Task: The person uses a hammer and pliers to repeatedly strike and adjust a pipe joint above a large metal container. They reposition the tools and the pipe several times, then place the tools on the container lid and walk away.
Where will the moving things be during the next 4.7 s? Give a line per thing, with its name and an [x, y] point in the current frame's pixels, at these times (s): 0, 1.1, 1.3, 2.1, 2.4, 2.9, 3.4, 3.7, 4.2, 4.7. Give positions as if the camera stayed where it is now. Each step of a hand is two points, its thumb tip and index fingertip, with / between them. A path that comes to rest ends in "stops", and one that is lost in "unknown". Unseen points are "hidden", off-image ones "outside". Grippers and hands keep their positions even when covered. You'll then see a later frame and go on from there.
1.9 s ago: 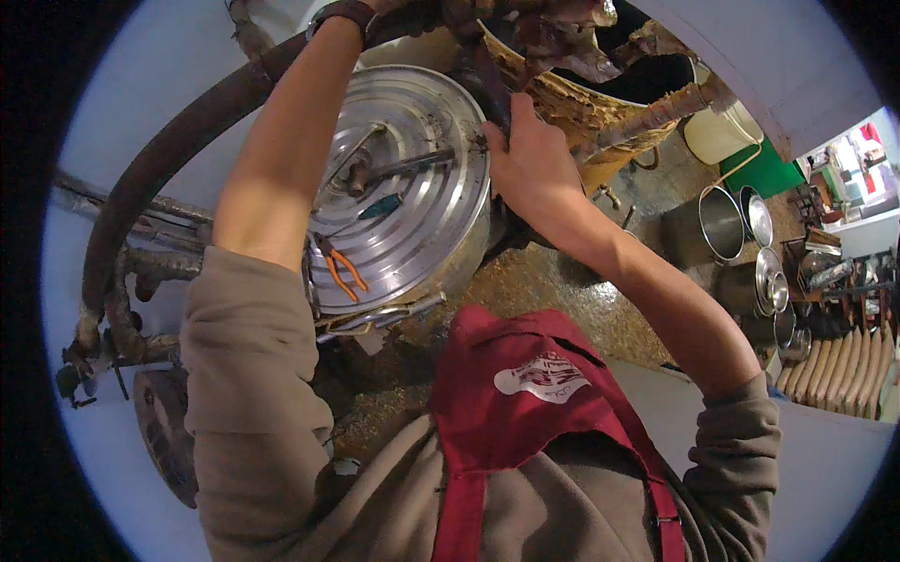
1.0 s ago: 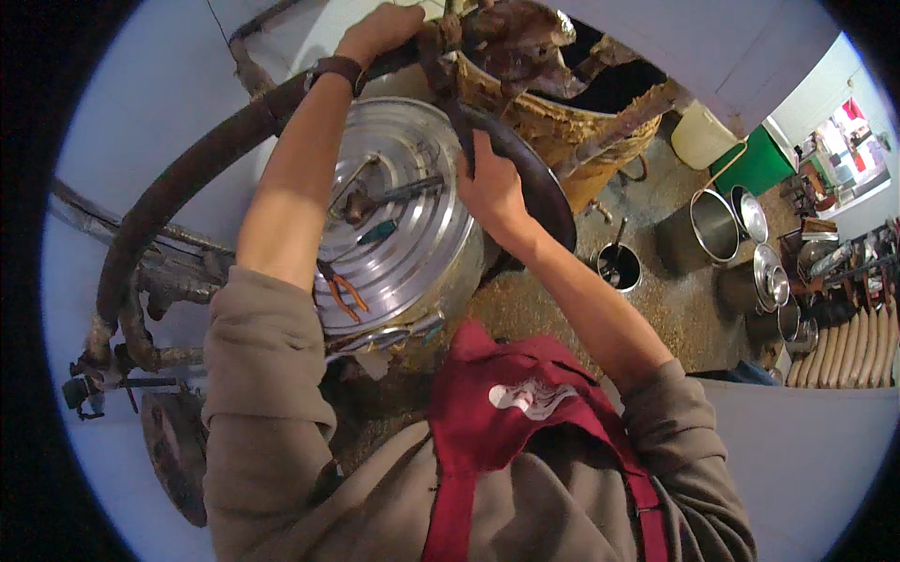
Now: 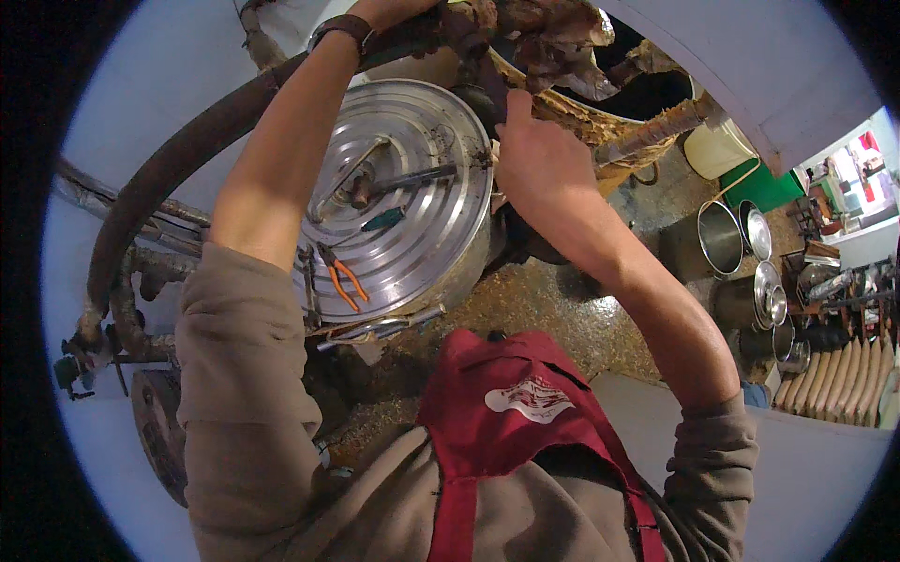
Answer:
rusty pipe wrench: [496, 96] [494, 117] [493, 113] [469, 59] [475, 75] [472, 93] [471, 105] [480, 108] [473, 105] [459, 103]
left hand: [422, 10]/[409, 7] [425, 11]/[411, 7] outside/[434, 17] [417, 2]/[416, 13] [400, 23]/[418, 10] [422, 6]/[431, 1] [433, 2]/[431, 7] outside/[435, 20] [396, 70]/[377, 44] [433, 3]/[431, 9]
right hand: [520, 151]/[522, 119] [498, 149]/[513, 118] [496, 151]/[511, 122] [506, 116]/[502, 105] [515, 116]/[518, 98] [487, 140]/[498, 107] [477, 147]/[493, 106] [484, 133]/[495, 95] [476, 149]/[492, 106] [465, 154]/[480, 101]

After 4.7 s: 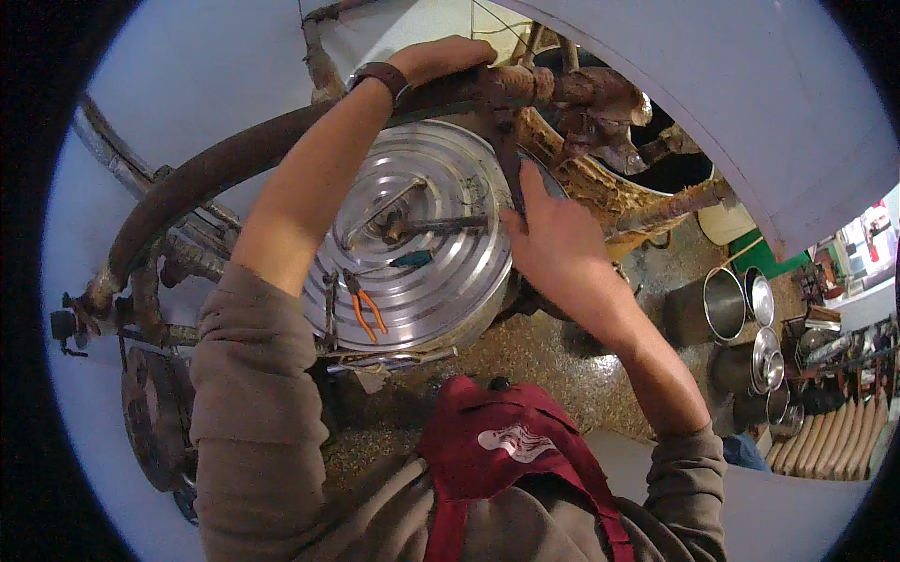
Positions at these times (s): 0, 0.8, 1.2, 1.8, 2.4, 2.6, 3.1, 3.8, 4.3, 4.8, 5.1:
rusty pipe wrench: [512, 169] [506, 215] [522, 213] [556, 181] [540, 161] [523, 145] [522, 155] [517, 173] stops
left hand: [497, 63]/[491, 66] [485, 59]/[483, 64] [493, 58]/[503, 52] [501, 46]/[492, 69] [503, 46]/[500, 62] [502, 44]/[500, 70] [498, 52]/[491, 84] [493, 46]/[485, 79] [490, 48]/[478, 79] [488, 45]/[473, 73] [494, 49]/[483, 65]
right hand: [512, 218]/[529, 169] [481, 137]/[512, 143] [506, 116]/[526, 138] [508, 98]/[544, 106] [504, 118]/[535, 116] [510, 144]/[535, 124] [522, 179]/[531, 158] [516, 214]/[532, 190] [513, 213]/[530, 186] [510, 216]/[528, 186] [508, 219]/[531, 189]

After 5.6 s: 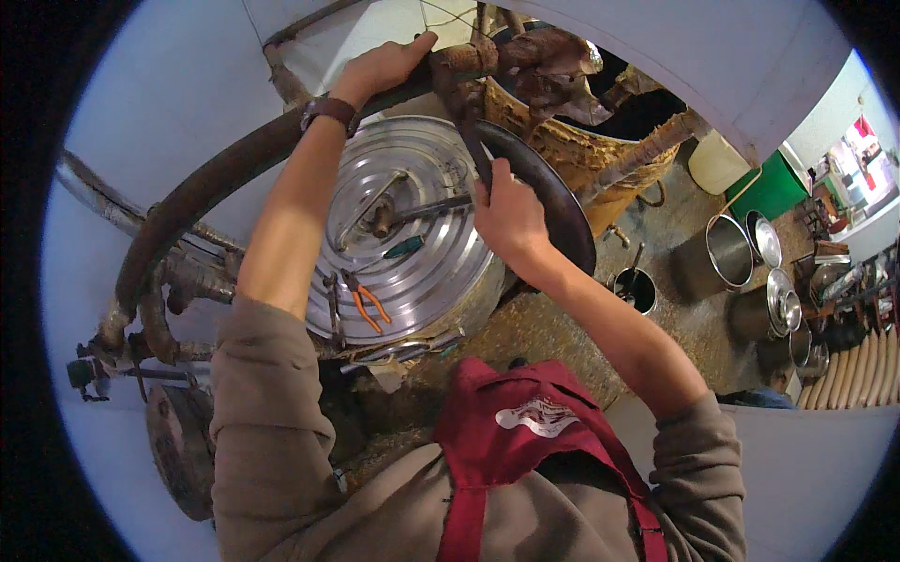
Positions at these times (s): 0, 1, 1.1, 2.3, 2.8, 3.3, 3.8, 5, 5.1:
rusty pipe wrench: [475, 148] [479, 167] [478, 170] [396, 138] [396, 183] [393, 193] [388, 196] [505, 115] [498, 109]
left hand: [429, 63]/[429, 54] [433, 54]/[428, 51] [434, 54]/[428, 50] [355, 47]/[341, 72] [347, 81]/[348, 80] [347, 81]/[344, 80] [343, 85]/[338, 84] [442, 39]/[434, 49] [435, 41]/[431, 52]
right hand: [481, 188]/[496, 177] [446, 121]/[458, 109] [446, 118]/[459, 107] [351, 125]/[359, 120] [343, 138]/[365, 125] [347, 154]/[363, 130] [350, 164]/[363, 139] [463, 105]/[463, 106] [466, 107]/[467, 106]

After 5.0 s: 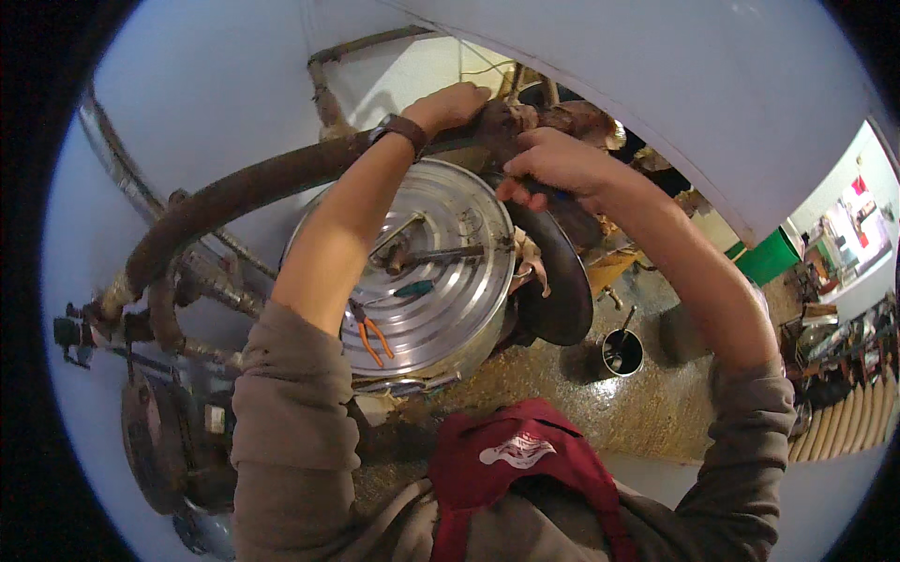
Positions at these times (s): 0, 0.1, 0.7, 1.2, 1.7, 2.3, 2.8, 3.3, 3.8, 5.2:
rusty pipe wrench: [541, 183] [537, 177] [514, 215] [513, 227] [510, 201] [511, 165] [506, 174] [530, 204] [510, 209] [522, 214]
left hand: [485, 94]/[475, 102] [478, 94]/[471, 104] [468, 102]/[465, 100] [470, 106]/[467, 104] [469, 101]/[465, 102] [489, 77]/[477, 84] [495, 93]/[477, 105] [476, 98]/[476, 114] [487, 92]/[478, 116] [473, 100]/[488, 104]
right hand: [508, 169]/[504, 168] [510, 171]/[508, 168] [479, 172]/[487, 171] [484, 209]/[496, 188] [495, 214]/[506, 199] [496, 154]/[515, 160] [493, 185]/[514, 173] [534, 232]/[545, 194] [505, 238]/[519, 237] [504, 166]/[513, 174]

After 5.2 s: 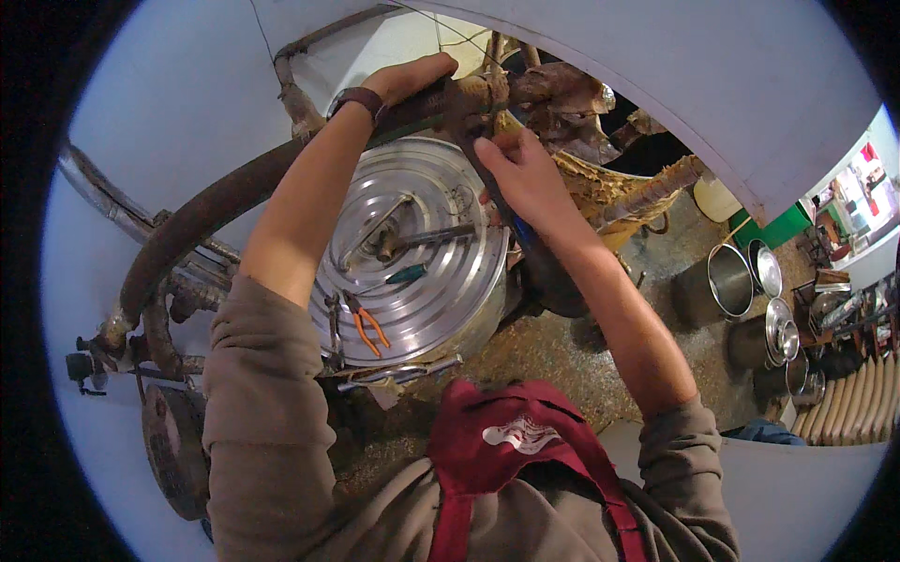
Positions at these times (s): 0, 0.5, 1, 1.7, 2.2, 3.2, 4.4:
rusty pipe wrench: [501, 194] [487, 144] [481, 130] [486, 173] [481, 180] [474, 181] [468, 182]
left hand: [443, 74]/[460, 77] [448, 64]/[452, 68] [453, 64]/[454, 74] [459, 62]/[456, 81] [456, 76]/[456, 74] [447, 72]/[448, 88] [417, 87]/[443, 59]
right hand: [474, 144]/[489, 151] [460, 119]/[489, 128] [459, 119]/[496, 112] [480, 198]/[505, 183] [473, 219]/[488, 204] [471, 211]/[487, 203] [466, 217]/[480, 223]

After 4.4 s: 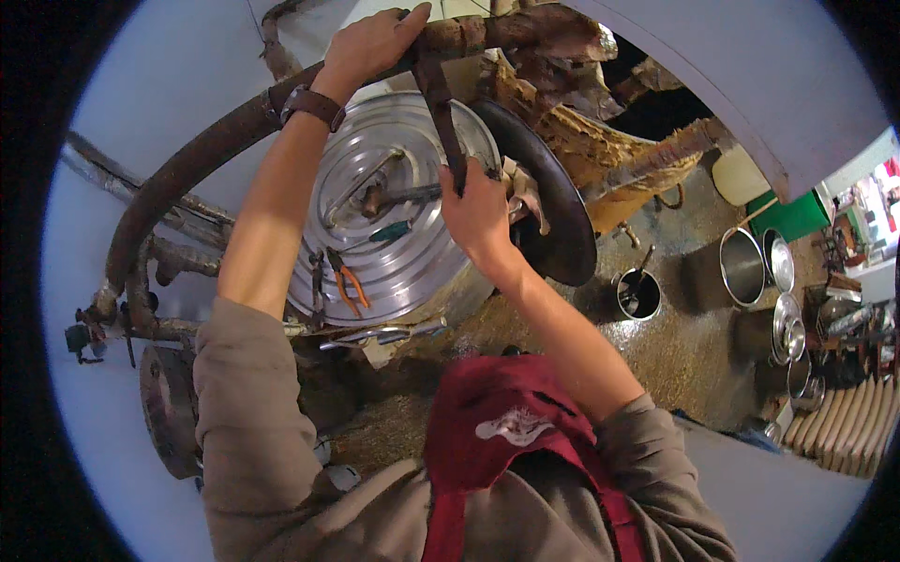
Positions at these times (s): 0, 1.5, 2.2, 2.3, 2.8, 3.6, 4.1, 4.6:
rusty pipe wrench: [447, 133] [455, 96] [469, 119] [431, 127] [505, 170] [484, 255] [567, 397] [573, 436]
left hand: [396, 36]/[424, 6] [313, 81]/[305, 47] [309, 78]/[305, 60] [307, 76]/[299, 63] [305, 85]/[294, 55] [312, 79]/[291, 53] unknown
right hand: [443, 170]/[460, 178] [447, 132]/[469, 143] [462, 146]/[471, 142] [433, 157]/[443, 167] [504, 197]/[511, 210] [496, 294]/[497, 297] [551, 421]/[554, 424] [557, 453]/[560, 457]

